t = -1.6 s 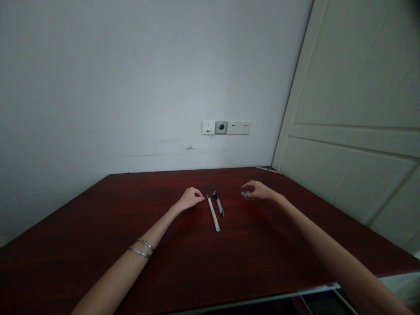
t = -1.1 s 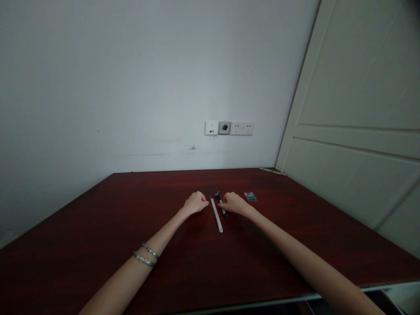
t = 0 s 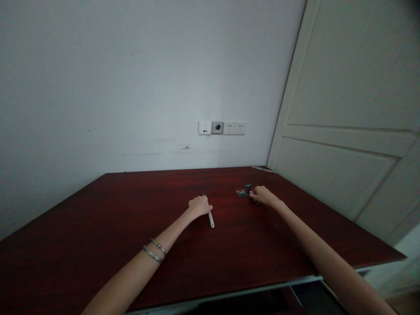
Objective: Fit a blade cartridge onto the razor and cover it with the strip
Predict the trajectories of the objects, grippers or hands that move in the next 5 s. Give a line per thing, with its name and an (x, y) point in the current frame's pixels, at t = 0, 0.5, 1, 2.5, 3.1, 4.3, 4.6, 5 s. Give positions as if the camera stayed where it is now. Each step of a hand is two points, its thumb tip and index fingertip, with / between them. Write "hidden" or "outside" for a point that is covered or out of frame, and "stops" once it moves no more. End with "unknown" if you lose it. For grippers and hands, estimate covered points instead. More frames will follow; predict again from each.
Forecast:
long white strip tool: (210, 214) (209, 210) (211, 192) (262, 195) (263, 197) (262, 201) stops
left hand: (211, 207)/(207, 206) (210, 205)/(206, 206) (213, 188)/(209, 194) (241, 199)/(240, 192) (243, 197)/(242, 188) (239, 197)/(236, 184) (211, 192)/(208, 182) (185, 198)/(182, 189)
right hand: (251, 194)/(254, 198) (250, 192)/(253, 197) (212, 202)/(219, 208) (264, 201)/(268, 202) (261, 197)/(268, 202) (249, 193)/(254, 195) (229, 191)/(231, 191) (203, 196)/(204, 197)

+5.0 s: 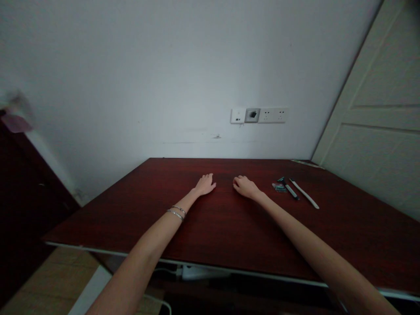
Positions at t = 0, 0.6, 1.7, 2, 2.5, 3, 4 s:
long white strip tool: (305, 194) (305, 194) (305, 194) (305, 194) (305, 194) (306, 193) (245, 183)
left hand: (216, 183)/(213, 175) (215, 183)/(214, 180) (214, 184)/(215, 181) (214, 184)/(214, 181) (212, 184)/(214, 181) (212, 181)/(214, 179) (243, 179)/(237, 182)
right hand: (234, 184)/(235, 185) (234, 187)/(233, 184) (234, 187)/(233, 184) (265, 177)/(264, 176) (300, 191)/(309, 195) (300, 192)/(306, 197) (240, 188)/(244, 191)

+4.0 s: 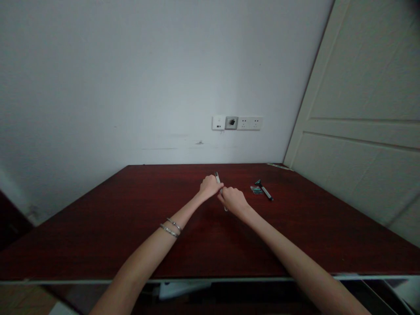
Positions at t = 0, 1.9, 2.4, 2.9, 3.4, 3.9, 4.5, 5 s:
long white strip tool: (220, 189) (211, 205) stops
clear case of teal blade cartridges: (256, 190) hidden (250, 184) (231, 189) (227, 189) (203, 192) (203, 195) (204, 196)
left hand: (223, 185)/(218, 187) (212, 195)/(210, 194) (216, 184)/(213, 183) (228, 197)/(225, 183) (224, 197)/(221, 185) (200, 198)/(199, 190) (200, 202)/(200, 193) (201, 202)/(200, 192)

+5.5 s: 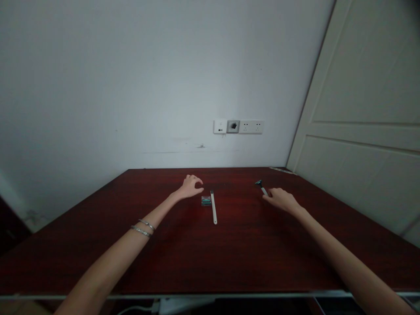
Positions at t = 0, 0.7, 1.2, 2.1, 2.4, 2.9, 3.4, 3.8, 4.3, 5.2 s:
silver and black razor: (264, 191) (227, 178) (198, 195) (197, 202) stops
small teal and black blade cartridge: (258, 182) (221, 167) (197, 182) (198, 190) stops
left hand: (204, 190)/(203, 186) (228, 177)/(224, 185) (200, 189)/(197, 192) (198, 199)/(195, 202) (200, 199)/(195, 204) (197, 194)/(193, 200) (184, 193)/(180, 190) (193, 193)/(191, 197) (196, 194)/(193, 200) (183, 191)/(179, 188)
right hand: (263, 196)/(270, 199) (227, 187)/(231, 189) (223, 187)/(229, 193) (224, 193)/(228, 199) (229, 194)/(232, 194) (231, 196)/(232, 192) (224, 195)/(223, 189) (209, 204)/(205, 190) (207, 206)/(203, 190) (223, 192)/(224, 194)

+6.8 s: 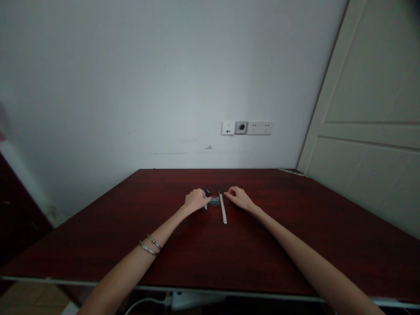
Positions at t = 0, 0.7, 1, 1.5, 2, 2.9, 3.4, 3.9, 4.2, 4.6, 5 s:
silver and black razor: (206, 202) (206, 200) (205, 195) (217, 189) (220, 187) (223, 191) (223, 197) (222, 198) (222, 197) stops
small teal and black blade cartridge: (208, 192) (209, 191) (207, 187) (220, 176) (223, 173) (219, 177) (217, 184) (214, 187) (211, 188) (196, 190) (194, 192)
left hand: (210, 198)/(205, 201) (208, 204)/(204, 203) (207, 199)/(203, 200) (218, 194)/(214, 197) (219, 192)/(216, 197) (210, 166)/(225, 170) (210, 171)/(225, 175) (212, 174)/(227, 178) (209, 176)/(222, 178) (199, 182)/(204, 180) (194, 178)/(203, 182)
right hand: (226, 193)/(229, 197) (228, 195)/(230, 197) (229, 191)/(229, 193) (220, 186)/(218, 183) (222, 183)/(219, 182) (220, 182)/(221, 188) (218, 184)/(219, 195) (217, 185)/(220, 196) (219, 184)/(220, 196) (221, 183)/(221, 195) unknown

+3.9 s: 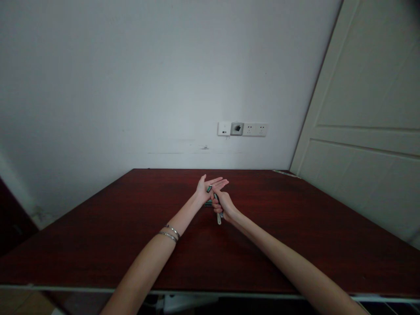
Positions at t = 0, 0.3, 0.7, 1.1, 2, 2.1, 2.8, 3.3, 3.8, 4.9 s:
long white strip tool: (219, 217) (219, 217) (219, 217) (219, 217) (219, 217) (219, 217) (219, 217) (219, 217) (218, 210) (219, 207)
silver and black razor: (217, 199) (217, 198) (218, 197) (219, 196) (221, 194) (221, 192) (216, 186) (208, 183) stops
small teal and black blade cartridge: (209, 188) (206, 189) (191, 191) (189, 193) (192, 198) (192, 198) hidden hidden hidden hidden
left hand: (207, 175)/(221, 179) (204, 177)/(217, 178) (194, 182)/(199, 181) (189, 178)/(197, 182) (190, 178)/(195, 181) (191, 177)/(194, 178) (218, 193)/(218, 189) (213, 185)/(212, 186) stops

